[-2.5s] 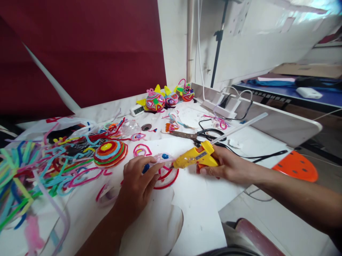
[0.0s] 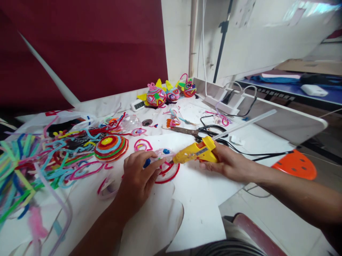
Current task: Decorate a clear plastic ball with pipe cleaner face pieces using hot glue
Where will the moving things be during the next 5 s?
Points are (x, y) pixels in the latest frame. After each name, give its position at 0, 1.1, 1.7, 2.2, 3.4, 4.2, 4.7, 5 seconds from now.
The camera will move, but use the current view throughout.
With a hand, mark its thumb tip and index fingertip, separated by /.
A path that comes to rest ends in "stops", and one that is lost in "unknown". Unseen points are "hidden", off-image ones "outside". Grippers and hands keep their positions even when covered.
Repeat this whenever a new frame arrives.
yellow hot glue gun: (199, 151) (201, 150) (206, 137) stops
right hand: (200, 165)/(198, 159) (202, 166)/(203, 160) (209, 145)/(207, 140) (190, 170)/(173, 165) (182, 172)/(171, 167) (182, 173)/(172, 170) (182, 174)/(172, 170) (183, 177)/(175, 172)

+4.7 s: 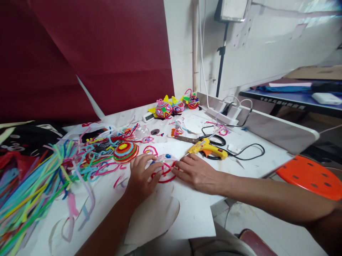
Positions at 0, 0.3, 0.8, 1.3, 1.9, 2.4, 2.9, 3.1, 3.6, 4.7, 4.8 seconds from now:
left hand: (159, 170)/(163, 165) (160, 170)/(162, 166) (158, 174)/(161, 171) (159, 179)/(164, 176) (156, 181)/(163, 176) (156, 181)/(163, 177) (155, 181)/(162, 180) (155, 181)/(162, 181) (154, 179)/(154, 187) (137, 180)/(143, 181) (138, 178)/(143, 183)
right hand: (179, 175)/(172, 171) (180, 177)/(174, 173) (180, 176)/(172, 169) (180, 174)/(172, 170) (180, 176)/(173, 172) (180, 175)/(174, 174) (181, 175)/(172, 172) (182, 177)/(172, 172) (182, 180)/(183, 182) (185, 167)/(182, 173) (186, 166)/(182, 173)

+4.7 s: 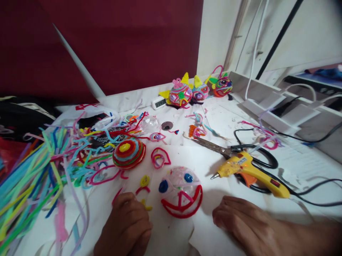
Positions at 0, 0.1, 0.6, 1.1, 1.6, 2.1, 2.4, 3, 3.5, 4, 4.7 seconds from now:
yellow hot glue gun: (243, 164) (243, 164) (243, 164) (243, 164) (243, 164) (241, 166) (239, 163) (234, 160) (236, 160) (239, 161) (240, 164)
left hand: (143, 224)/(152, 231) (145, 229)/(152, 237) (138, 226)/(147, 235) (164, 207)/(153, 182) (163, 205)/(156, 177) (165, 207)/(157, 175) (167, 209)/(160, 183) (161, 207)/(161, 191) (150, 200)/(159, 191) (131, 190)/(130, 192) (121, 151)/(128, 150)
right hand: (242, 248)/(220, 232) (246, 250)/(222, 234) (250, 214)/(251, 228) (261, 180)/(254, 184) (257, 157)/(251, 157) (255, 178)/(251, 166) (251, 175)/(249, 164) (244, 171)/(247, 162) (252, 170)/(249, 165) (267, 176)/(268, 180) (265, 189)/(262, 192)

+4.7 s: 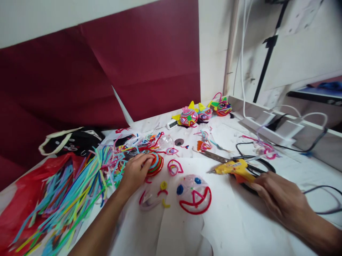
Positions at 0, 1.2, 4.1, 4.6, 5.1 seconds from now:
left hand: (151, 158)/(154, 159) (190, 142)/(189, 140) (150, 141)/(150, 139) (154, 143)/(153, 141) (153, 134)/(150, 134)

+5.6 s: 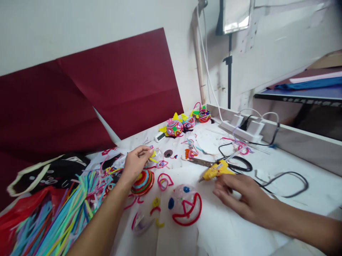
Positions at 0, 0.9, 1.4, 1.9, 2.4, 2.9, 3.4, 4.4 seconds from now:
short yellow pipe cleaner piece: (153, 156) (184, 187) (181, 199) (178, 192) (180, 192) (182, 194) (176, 192) (176, 192)
left hand: (154, 150)/(152, 152) (182, 183)/(182, 185) (182, 192)/(181, 195) (179, 186)/(180, 194) (169, 189)/(173, 194) (168, 189)/(171, 189) (172, 193)/(175, 195) (178, 195)/(178, 201)
right hand: (216, 190)/(220, 196) (188, 187)/(188, 186) (191, 205)/(185, 204) (188, 195)/(184, 194) (188, 187)/(184, 193) (186, 188)/(187, 194) (179, 187)/(181, 192) (178, 190)/(180, 193)

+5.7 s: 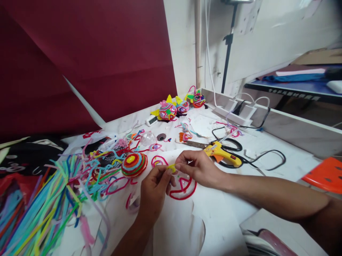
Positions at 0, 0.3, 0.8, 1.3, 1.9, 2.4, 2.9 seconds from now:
short yellow pipe cleaner piece: (172, 168) (172, 169) (171, 169) (171, 169) (173, 168) (175, 171) (176, 174)
right hand: (176, 167)/(177, 169) (177, 170)/(176, 171) (177, 170)/(177, 173) (175, 174)/(180, 176) (174, 174)/(178, 177) (179, 173)/(182, 175) (180, 175)/(181, 179)

